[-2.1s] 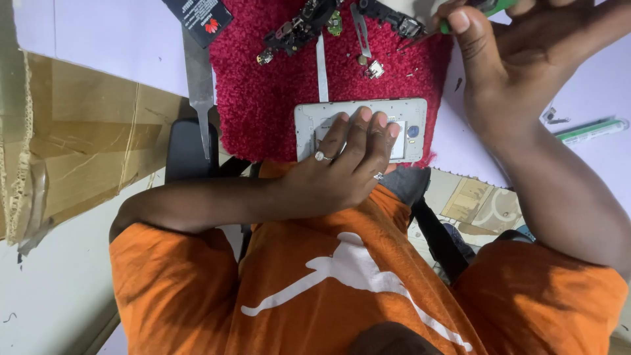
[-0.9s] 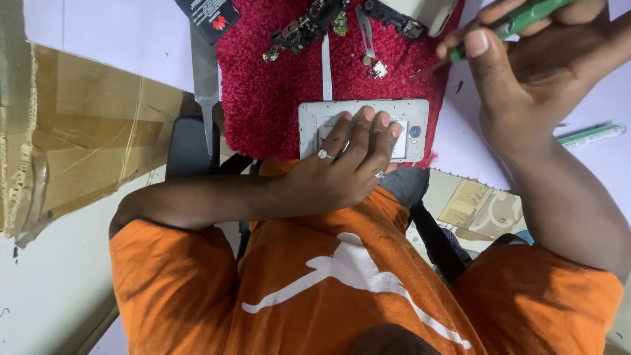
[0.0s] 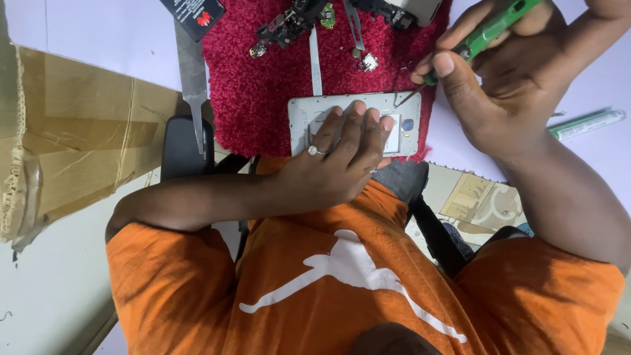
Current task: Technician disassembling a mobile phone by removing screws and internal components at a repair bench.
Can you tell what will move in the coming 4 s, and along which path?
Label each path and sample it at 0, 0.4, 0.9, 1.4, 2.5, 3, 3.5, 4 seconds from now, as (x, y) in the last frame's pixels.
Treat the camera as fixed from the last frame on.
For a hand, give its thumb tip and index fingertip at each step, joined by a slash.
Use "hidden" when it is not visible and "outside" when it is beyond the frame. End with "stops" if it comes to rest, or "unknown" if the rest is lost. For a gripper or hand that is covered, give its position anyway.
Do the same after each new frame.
green and black screwdriver: (478, 41) (477, 41) (476, 40) (472, 41) (462, 110) (460, 116) (445, 108) (440, 112)
right hand: (448, 52)/outside (440, 53)/outside (431, 61)/outside (421, 70)/outside (413, 136)/(494, 89) (405, 144)/(494, 111) (407, 141)/(456, 100) (396, 147)/(454, 104)

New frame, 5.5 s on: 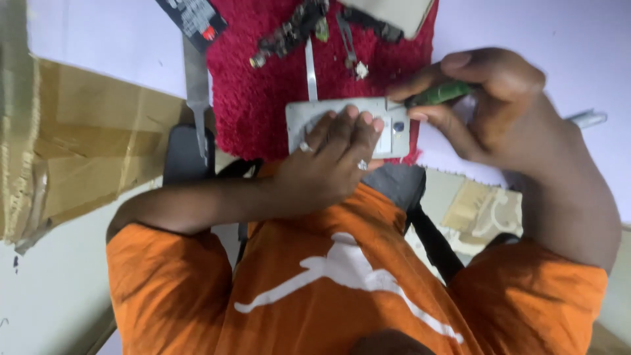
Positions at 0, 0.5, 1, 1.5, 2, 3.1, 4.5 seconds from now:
green and black screwdriver: (441, 93) (442, 93) (499, 37) (492, 36) (470, 1) (465, 3) (503, 91)
left hand: (384, 165)/(379, 124) (387, 157)/(379, 123) (387, 161)/(379, 122) (387, 162)/(378, 128) (388, 158)/(380, 123) (390, 158)/(379, 124) (384, 141)/(383, 134)
right hand: (411, 114)/(453, 80) (399, 128)/(439, 72) (452, 60)/(517, 7) (469, 34)/outside outside outside (474, 91)/(594, 74)

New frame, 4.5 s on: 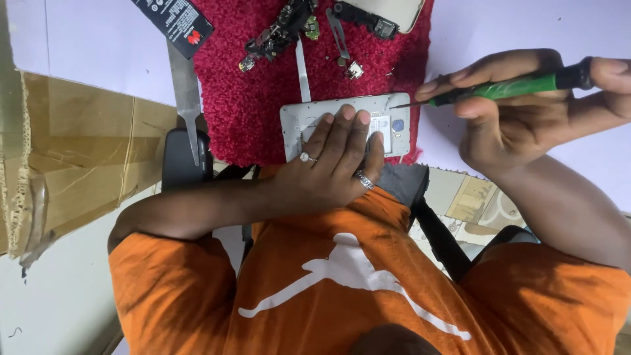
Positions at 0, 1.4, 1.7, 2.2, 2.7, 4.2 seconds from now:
green and black screwdriver: (498, 90) (486, 79) (487, 80) (470, 94) (452, 69) (456, 78)
right hand: (469, 90)/(594, 72) (465, 76)/(585, 57) (467, 79)/(594, 60) (541, 76)/(443, 94) (401, 99)/(417, 51) (398, 135)/(455, 44)

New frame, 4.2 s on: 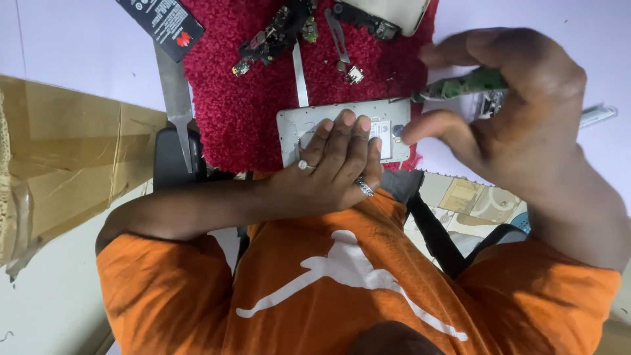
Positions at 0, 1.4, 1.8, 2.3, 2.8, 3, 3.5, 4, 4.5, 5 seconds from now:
green and black screwdriver: (465, 85) (474, 88) (493, 74) (420, 102) (392, 96) (400, 95) (411, 65) (452, 4) outside outside
left hand: (377, 149)/(373, 143) (377, 145)/(372, 141) (378, 147)/(373, 141) (372, 149)/(370, 141) (371, 150)/(367, 146) stops
right hand: (403, 143)/(466, 49) (472, 91)/(456, 64) (507, 71)/(534, 40) (403, 106)/(399, 97) (404, 103)/(407, 102) (398, 111)/(400, 104) (365, 78)/(380, 61) (452, 14)/(442, 42) outside outside

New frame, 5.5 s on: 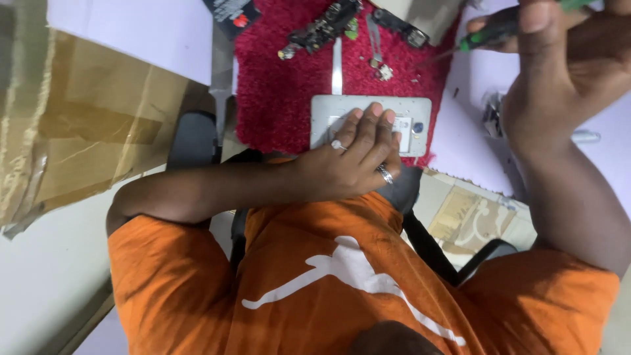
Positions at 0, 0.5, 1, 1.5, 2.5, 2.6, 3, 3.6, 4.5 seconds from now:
green and black screwdriver: (518, 20) (526, 56) (518, 52) (515, 52) (520, 77) (515, 80) (491, 98) (483, 79) (491, 76)
right hand: (540, 0)/outside (528, 45)/(623, 20) (521, 42)/(612, 20) (516, 40)/(607, 18) (503, 68)/(592, 69) (497, 70)/(591, 70) (453, 88)/(554, 67) (434, 100)/(466, 69) (428, 104)/(526, 48)

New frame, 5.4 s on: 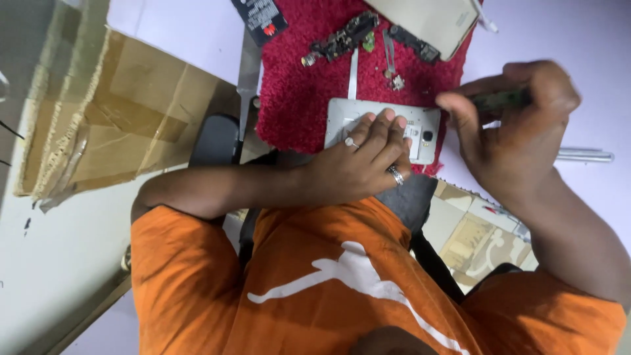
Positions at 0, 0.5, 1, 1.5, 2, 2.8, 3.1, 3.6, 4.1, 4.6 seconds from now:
green and black screwdriver: (495, 101) (592, 43) (457, 57) (485, 82) (496, 84) (483, 110) (467, 127) (463, 107) (452, 101) (586, 72)
black plastic phone speaker module: (414, 43) (414, 43) (418, 44) (427, 80) (426, 82) (426, 73) (428, 74) (421, 64) (371, 62) (360, 69)
left hand: (404, 153)/(400, 148) (385, 167)/(396, 159) (388, 149)/(411, 132) (422, 78)/(432, 58) (423, 75)/(433, 64) (416, 75)/(425, 55) (420, 76)/(426, 61) (410, 69)/(416, 60) (384, 117)/(404, 98) (406, 204)/(408, 123)
right hand: (437, 99)/(510, 79) (550, 67)/outside (433, 55)/(438, 50) (443, 76)/(444, 78) (457, 75)/(447, 74) (442, 88)/(460, 72) (447, 83)/(456, 87) (456, 87)/(460, 86) (428, 106)/(429, 99) (621, 94)/(536, 88)

